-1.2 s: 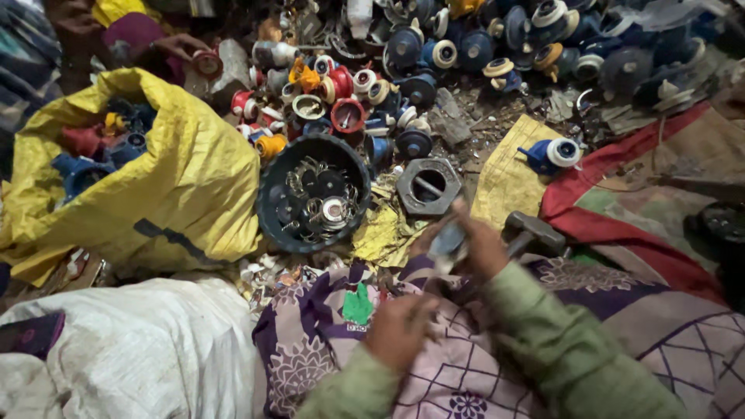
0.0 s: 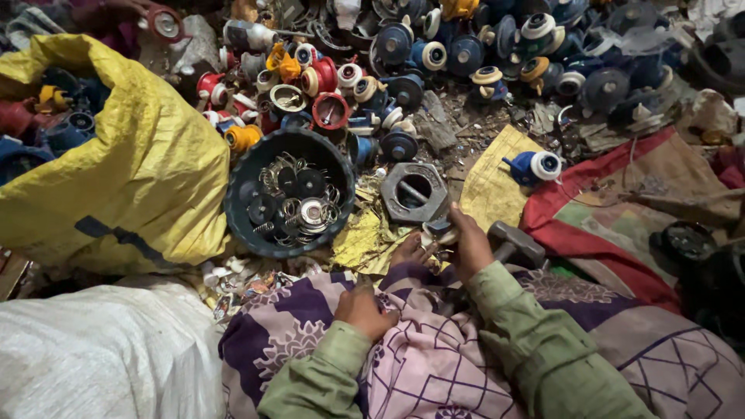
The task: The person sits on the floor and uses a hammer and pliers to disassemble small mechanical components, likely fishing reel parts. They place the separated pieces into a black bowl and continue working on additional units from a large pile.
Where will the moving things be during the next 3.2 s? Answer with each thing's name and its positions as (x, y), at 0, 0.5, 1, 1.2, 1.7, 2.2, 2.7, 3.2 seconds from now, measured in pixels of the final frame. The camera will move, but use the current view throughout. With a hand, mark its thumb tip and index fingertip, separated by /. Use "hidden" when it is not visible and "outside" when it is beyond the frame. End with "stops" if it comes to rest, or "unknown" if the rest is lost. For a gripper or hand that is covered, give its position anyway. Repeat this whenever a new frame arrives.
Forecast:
red-handled pliers: (363, 291) (363, 277) (315, 269) (275, 256) (374, 305) (401, 303) (385, 290) (374, 271)
small blue and white plastic component: (440, 230) (439, 224) (442, 221) (438, 222) (429, 222) (417, 231) (402, 236) (392, 206)
left hand: (393, 312)/(372, 296) (353, 280)/(360, 281) (295, 298)/(303, 273) (286, 325)/(286, 268) (354, 336)/(381, 312) (409, 331)/(414, 292) (387, 300)/(397, 302) (359, 267)/(375, 273)
right hand: (456, 206)/(444, 215) (453, 204)/(449, 204) (461, 198)/(449, 211) (459, 199)/(446, 210) (443, 204)/(422, 223) (437, 209)/(421, 227) (432, 214)/(410, 220) (478, 191)/(461, 188)

